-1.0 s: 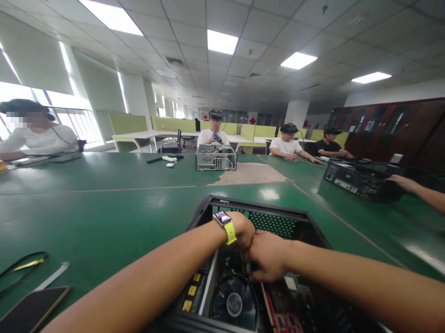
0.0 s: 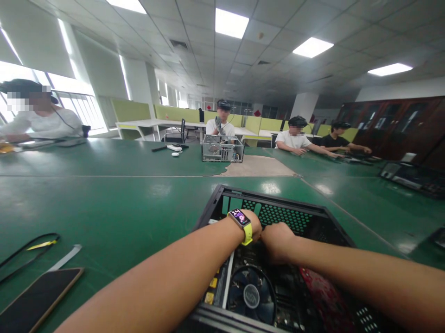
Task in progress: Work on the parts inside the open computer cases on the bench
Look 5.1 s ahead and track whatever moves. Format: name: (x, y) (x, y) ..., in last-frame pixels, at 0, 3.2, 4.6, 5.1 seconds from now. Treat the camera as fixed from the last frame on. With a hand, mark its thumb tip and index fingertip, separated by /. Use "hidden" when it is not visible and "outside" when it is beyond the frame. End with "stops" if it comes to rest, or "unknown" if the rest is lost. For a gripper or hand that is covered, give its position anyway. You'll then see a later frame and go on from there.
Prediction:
black computer case with black fan and mesh front: (278, 268) (263, 238) (240, 146) (240, 146)
black computer case with blue fan: (403, 172) (403, 172) (403, 172) (330, 240)
left hand: (251, 244)/(251, 243) (260, 215)/(257, 209) (345, 257)/(336, 224) (319, 250)/(284, 240)
right hand: (269, 263)/(268, 248) (242, 240)/(248, 214) unknown

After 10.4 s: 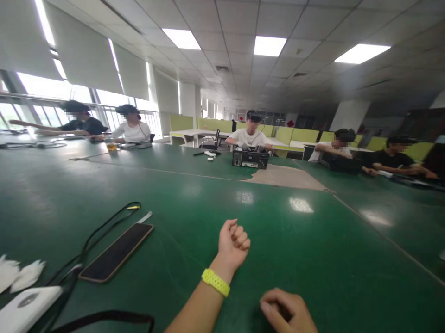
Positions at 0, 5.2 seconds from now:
left hand: (236, 223)/(230, 240) (240, 268)/(222, 271)

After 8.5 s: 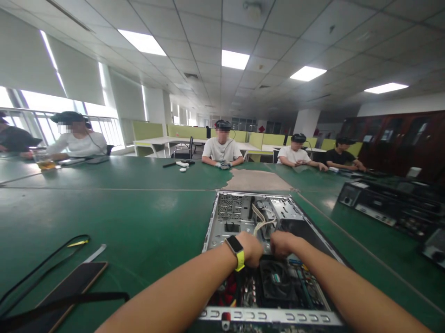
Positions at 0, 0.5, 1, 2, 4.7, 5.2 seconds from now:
black computer case with black fan and mesh front: hidden hidden hidden (324, 231) (324, 231) (267, 265)
silver metal computer case: (268, 259) (275, 251) (259, 241) (225, 166) stops
left hand: (257, 265)/(255, 260) (257, 261)/(255, 260) (202, 224)/(210, 224) (238, 229)/(235, 239) (260, 267)/(260, 262) (260, 274)/(264, 273)
right hand: (282, 259)/(276, 257) (260, 273)/(257, 255) (218, 259)/(228, 234) (372, 274)/(363, 250) (275, 278)/(271, 271) unknown

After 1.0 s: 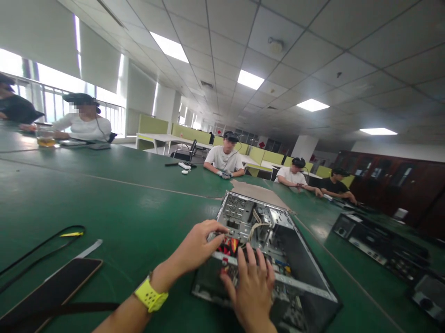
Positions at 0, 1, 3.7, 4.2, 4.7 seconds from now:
black computer case with black fan and mesh front: hidden (332, 259) (332, 259) (272, 286) (252, 222)
silver metal computer case: (264, 259) (234, 176) stops
left hand: (223, 234)/(229, 235) (251, 244)/(246, 254) (263, 288)/(262, 282) (261, 295)/(265, 294) (252, 221)/(244, 229)
right hand: (227, 273)/(239, 248) (380, 310)/(369, 285) (277, 301)/(272, 294) unknown

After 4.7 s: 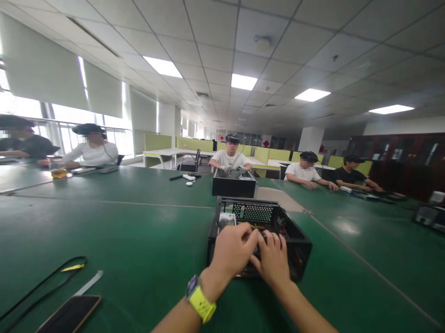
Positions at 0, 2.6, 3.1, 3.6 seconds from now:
black computer case with black fan and mesh front: (259, 237) (244, 213) stops
black computer case with blue fan: outside outside outside (270, 269)
right hand: (250, 252)/(257, 234) (302, 312)/(299, 313) outside (250, 289)/(260, 286)

